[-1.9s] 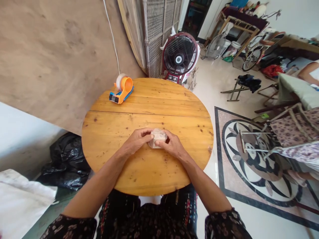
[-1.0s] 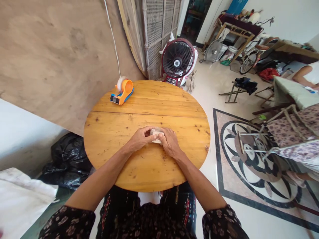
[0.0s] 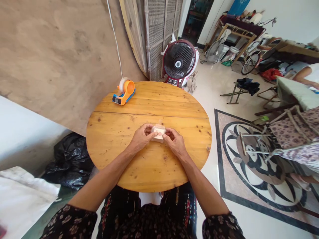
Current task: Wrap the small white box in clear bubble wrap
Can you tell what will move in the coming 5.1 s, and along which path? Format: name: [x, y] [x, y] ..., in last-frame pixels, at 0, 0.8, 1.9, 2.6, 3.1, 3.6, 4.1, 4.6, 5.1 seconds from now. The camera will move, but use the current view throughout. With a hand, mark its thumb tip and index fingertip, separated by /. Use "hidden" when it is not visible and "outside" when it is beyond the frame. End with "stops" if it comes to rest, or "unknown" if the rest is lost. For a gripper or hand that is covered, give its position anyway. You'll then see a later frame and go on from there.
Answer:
right hand: [164, 135]/[164, 130] [163, 136]/[161, 132] [163, 134]/[159, 130] [163, 135]/[160, 133] [169, 130]/[166, 128] [162, 130]/[161, 131] [160, 129]/[159, 130] [158, 129]/[156, 123] [156, 128]/[153, 123]

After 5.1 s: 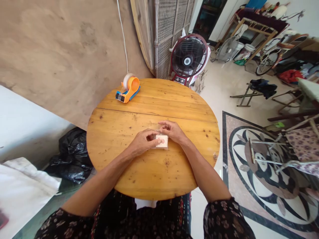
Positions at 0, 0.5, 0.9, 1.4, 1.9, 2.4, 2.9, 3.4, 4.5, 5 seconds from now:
left hand: [160, 140]/[161, 135] [162, 140]/[162, 136] [162, 140]/[160, 136] [161, 140]/[157, 128] [161, 140]/[159, 130] [161, 140]/[158, 130] [161, 140]/[162, 133] [160, 139]/[161, 134] [159, 138]/[158, 132] [159, 146]/[158, 128]
right hand: [160, 130]/[157, 124] [160, 131]/[158, 127] [160, 128]/[161, 128] [161, 128]/[161, 130] [163, 127]/[163, 130] [163, 128]/[162, 129] [162, 131]/[162, 133] [161, 134]/[160, 138] [162, 145]/[161, 127] [163, 148]/[163, 125]

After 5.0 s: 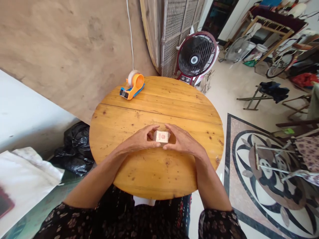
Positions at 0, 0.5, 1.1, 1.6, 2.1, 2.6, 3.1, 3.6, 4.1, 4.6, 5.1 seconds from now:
left hand: [160, 145]/[160, 126] [162, 143]/[163, 133] [161, 144]/[165, 129] [158, 145]/[159, 126] [160, 145]/[159, 132] [161, 145]/[159, 134] [162, 141]/[158, 134] [161, 140]/[158, 129] [161, 139]/[162, 130] [161, 140]/[162, 133] [162, 138]/[165, 128]
right hand: [164, 148]/[165, 123] [164, 146]/[161, 132] [164, 147]/[164, 127] [165, 148]/[165, 127] [165, 129]/[163, 127] [162, 127]/[161, 128] [161, 127]/[162, 129] [163, 132]/[159, 134] [171, 133]/[166, 130] [165, 148]/[163, 125] [164, 145]/[161, 126]

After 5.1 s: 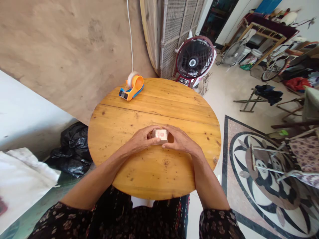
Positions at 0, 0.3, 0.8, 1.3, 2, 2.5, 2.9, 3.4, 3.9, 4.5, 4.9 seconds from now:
left hand: [161, 139]/[163, 129] [160, 138]/[163, 129] [157, 144]/[156, 123] [157, 138]/[155, 122] [158, 138]/[158, 134] [154, 137]/[153, 124] [156, 137]/[157, 126] [159, 138]/[161, 130] [156, 138]/[158, 124] [157, 140]/[159, 128] [157, 140]/[159, 127]
right hand: [163, 146]/[160, 126] [162, 140]/[159, 132] [164, 145]/[166, 123] [161, 140]/[163, 123] [163, 139]/[162, 133] [161, 142]/[162, 124] [159, 141]/[160, 127] [159, 142]/[160, 131] [159, 143]/[160, 127] [159, 143]/[157, 129] [159, 143]/[159, 126]

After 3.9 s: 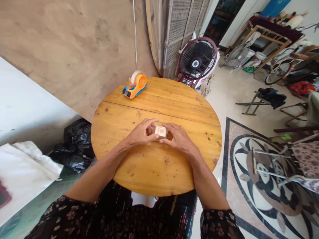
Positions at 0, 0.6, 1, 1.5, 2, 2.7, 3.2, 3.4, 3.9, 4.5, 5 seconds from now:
left hand: [158, 136]/[159, 121] [158, 138]/[161, 126] [158, 138]/[160, 125] [159, 138]/[158, 125] [158, 138]/[160, 131] [158, 137]/[158, 133] [158, 138]/[159, 130] [158, 138]/[160, 130] [158, 139]/[158, 124] [156, 138]/[157, 137] [151, 136]/[156, 135]
right hand: [160, 141]/[161, 125] [160, 140]/[159, 127] [160, 140]/[161, 123] [160, 139]/[162, 123] [165, 132]/[162, 125] [162, 135]/[160, 129] [164, 135]/[165, 123] [162, 141]/[163, 125] [166, 141]/[166, 124] [170, 138]/[167, 138] [172, 138]/[169, 139]

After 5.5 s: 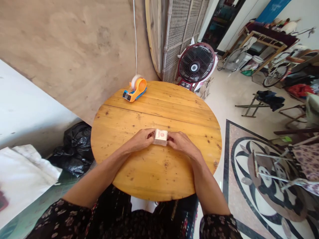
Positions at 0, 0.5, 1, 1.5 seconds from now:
left hand: [153, 138]/[158, 138] [153, 136]/[158, 138] [148, 129]/[151, 126] [154, 133]/[157, 130]
right hand: [171, 142]/[167, 142] [168, 143]/[165, 143] [177, 135]/[174, 137] [162, 133]/[162, 129]

